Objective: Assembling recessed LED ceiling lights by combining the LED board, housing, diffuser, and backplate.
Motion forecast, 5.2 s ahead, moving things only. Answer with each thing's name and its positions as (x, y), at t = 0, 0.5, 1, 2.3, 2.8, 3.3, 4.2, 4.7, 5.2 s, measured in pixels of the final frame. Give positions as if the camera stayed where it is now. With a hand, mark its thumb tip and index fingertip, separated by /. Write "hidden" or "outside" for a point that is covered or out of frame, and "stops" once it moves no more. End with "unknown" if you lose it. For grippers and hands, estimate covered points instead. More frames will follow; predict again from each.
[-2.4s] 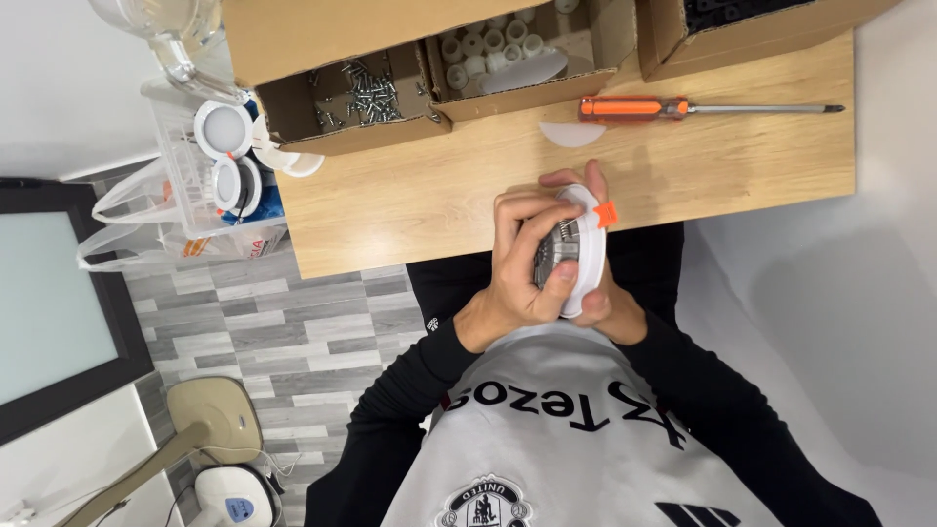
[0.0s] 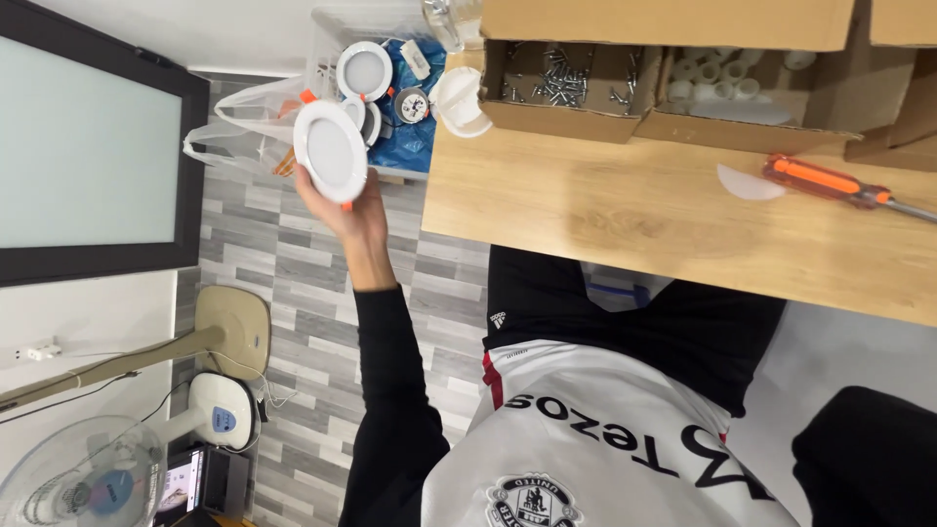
assembled white downlight with orange clips: (331, 151) (340, 103) (360, 80) hidden (368, 80) stops
white plastic trim ring: hidden hidden hidden outside hidden hidden (656, 263) (667, 249) (666, 248)
frosted round diffuser disc: (739, 111) (739, 111) (739, 111) (739, 111) (739, 111) (739, 111) hidden hidden (787, 114)
left hand: (290, 158)/(320, 150) (338, 114)/(348, 122) (367, 94)/(374, 100) outside unknown

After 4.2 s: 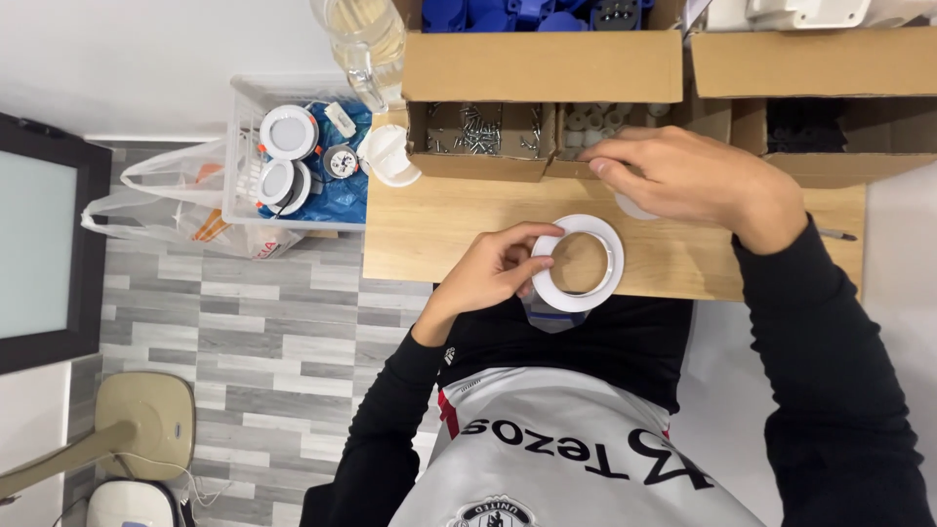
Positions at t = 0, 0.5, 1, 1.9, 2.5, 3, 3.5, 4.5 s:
frosted round diffuser disc: hidden hidden (651, 127) (593, 230) (584, 252) stops
left hand: (550, 263)/(563, 236) (555, 257)/(560, 228) (555, 252)/(557, 230) (603, 262)/(597, 221) (581, 288)/(587, 240) (575, 286)/(591, 237) (560, 262)/(589, 239) (585, 267)/(591, 238)
right hand: (596, 163)/(583, 158) (612, 146)/(616, 145) (688, 118)/(671, 110) (616, 223)/(624, 201) (672, 212)/(634, 208) (678, 213)/(631, 209) (682, 216)/(630, 210) (675, 212)/(625, 208)

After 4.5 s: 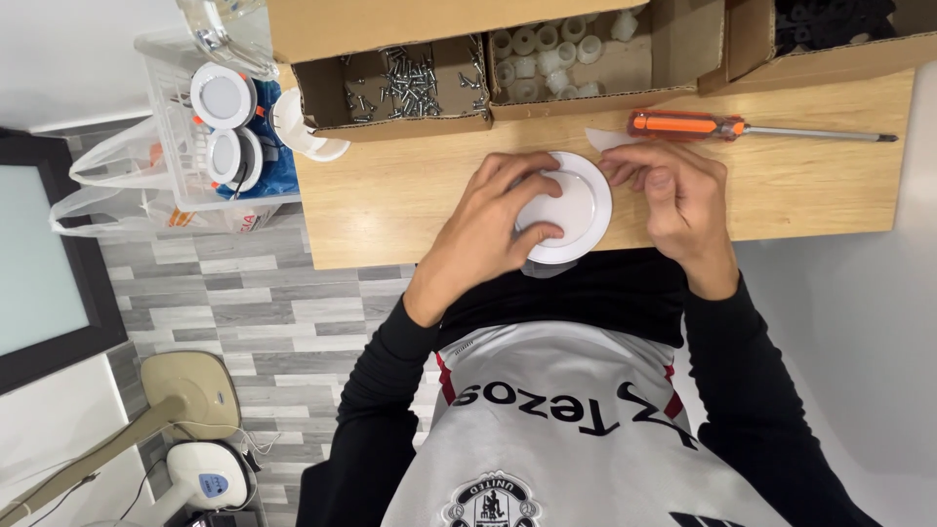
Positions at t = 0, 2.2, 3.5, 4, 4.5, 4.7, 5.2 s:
right hand: (655, 160)/(599, 154) (653, 156)/(604, 159) (582, 200)/(580, 177) (571, 205)/(577, 177) stops

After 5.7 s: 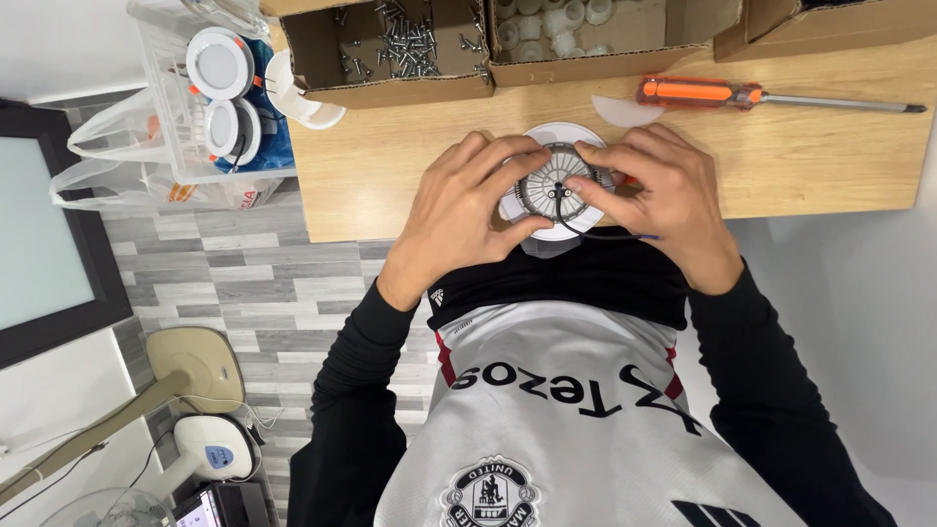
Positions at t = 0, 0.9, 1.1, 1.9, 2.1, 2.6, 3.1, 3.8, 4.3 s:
white plastic trim ring: (556, 181) (571, 178) (576, 179) (592, 199) (611, 221) (600, 228) (582, 220) (259, 198) (214, 126)
frosted round diffuser disc: hidden hidden hidden hidden hidden hidden hidden (255, 200) (212, 125)
finned metal LED housing with wire: (556, 183) (574, 188) (579, 186) (571, 208) (578, 230) (573, 232) (548, 226) (304, 154) (232, 133)
left hand: (553, 222)/(549, 159) (590, 214)/(586, 143) (592, 212)/(588, 139) (596, 243)/(594, 165) (612, 270)/(599, 175) (587, 263)/(577, 167) (575, 283)/(546, 159) (199, 212)/(217, 183) (208, 140)/(219, 128)
right hand: (571, 177)/(578, 152) (570, 176)/(583, 153) (573, 176)/(591, 150) (665, 135)/(645, 129) (684, 222)/(652, 141) (577, 312)/(621, 163) (574, 306)/(600, 144) (548, 215)/(547, 160) (530, 211)/(533, 179)

